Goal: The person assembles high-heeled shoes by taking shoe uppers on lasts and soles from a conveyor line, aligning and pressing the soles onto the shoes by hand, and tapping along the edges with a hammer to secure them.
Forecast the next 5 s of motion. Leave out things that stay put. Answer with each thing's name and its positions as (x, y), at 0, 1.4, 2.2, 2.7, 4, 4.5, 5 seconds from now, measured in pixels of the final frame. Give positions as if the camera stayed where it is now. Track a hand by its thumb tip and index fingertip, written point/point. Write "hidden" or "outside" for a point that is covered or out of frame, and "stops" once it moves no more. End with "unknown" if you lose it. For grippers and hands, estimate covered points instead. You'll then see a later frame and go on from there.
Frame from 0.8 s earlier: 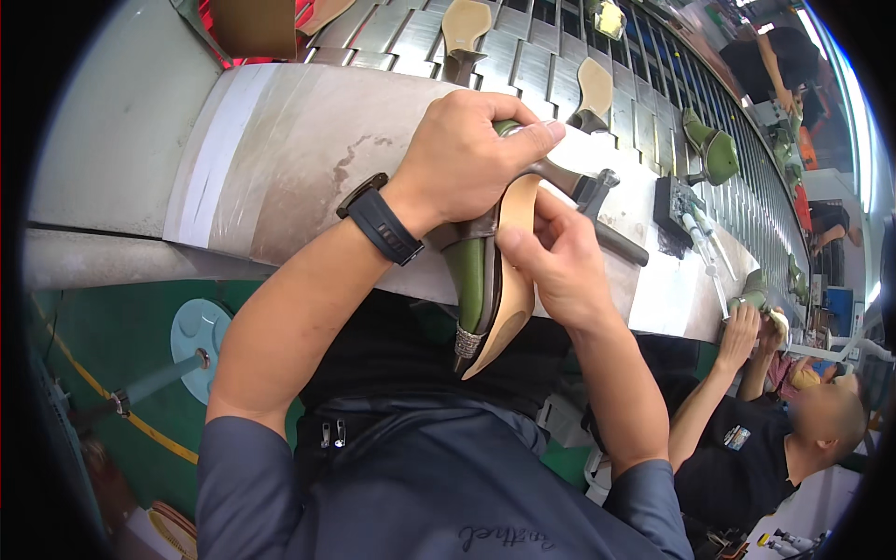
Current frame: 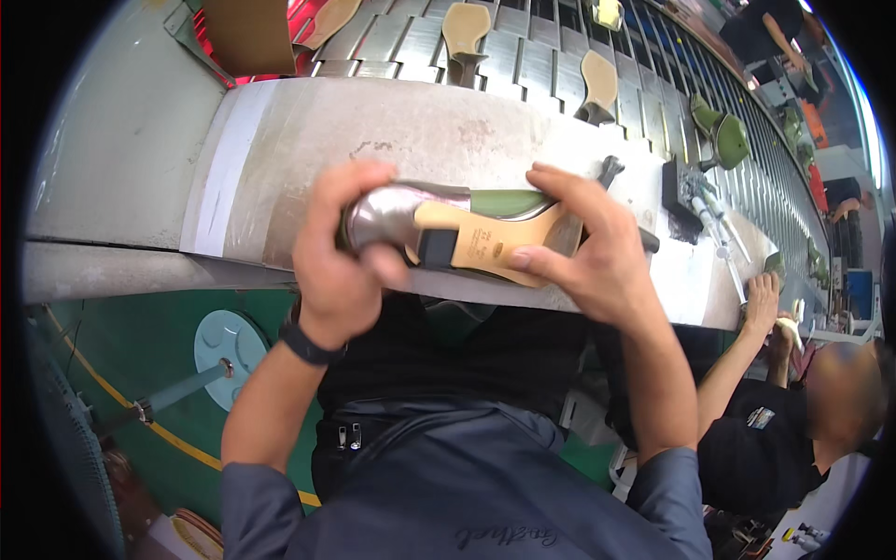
green high-heeled shoe on last with tan sole: (469, 234) (458, 216) (467, 210) (493, 223) (508, 217) (504, 222) (475, 226)
black cobbler's hammer: (613, 189) (613, 189) (613, 189) (607, 220) (647, 110) (576, 256) (564, 270)
left hand: (427, 244)/(393, 164) (425, 256)/(419, 240) (454, 241)/(449, 156) (515, 246)/(521, 127) (508, 249)/(539, 131) (508, 253)/(530, 131) (478, 228)/(485, 168)
right hand: (511, 255)/(534, 173) (489, 241)/(502, 155) (498, 226)/(502, 142) (607, 231)/(596, 190) (600, 120)/(589, 120) (529, 283)/(544, 240) (528, 282)/(547, 238)

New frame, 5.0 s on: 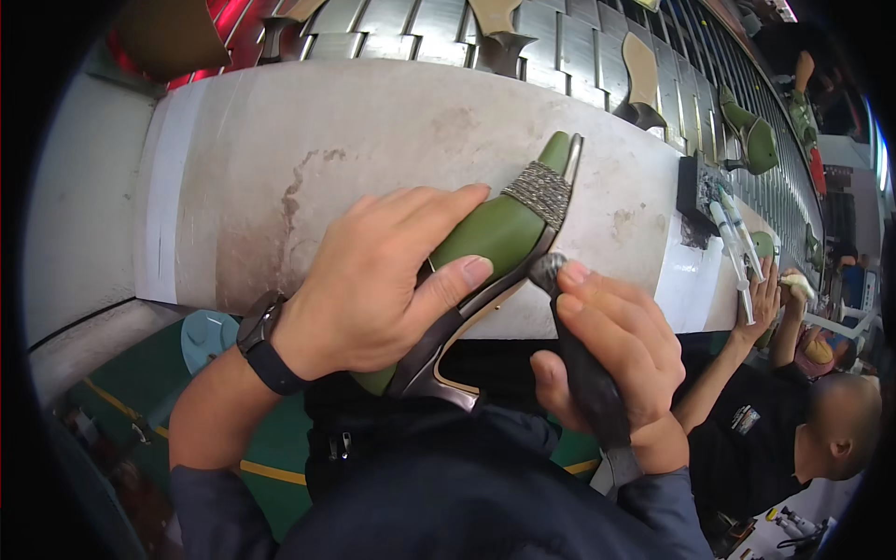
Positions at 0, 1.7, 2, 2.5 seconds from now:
green high-heeled shoe on last with tan sole: (469, 266) (607, 351) (524, 408) (397, 287)
black cobbler's hammer: (585, 371) (762, 516) (797, 523) (591, 432)
left hand: (473, 269)/(482, 184) (639, 366)/(753, 198) (611, 397)/(757, 307) (472, 374)/(429, 329)
right hand: (535, 343)/(563, 298) (732, 504)/(771, 434) (744, 540)/(786, 461) (533, 409)/(526, 371)

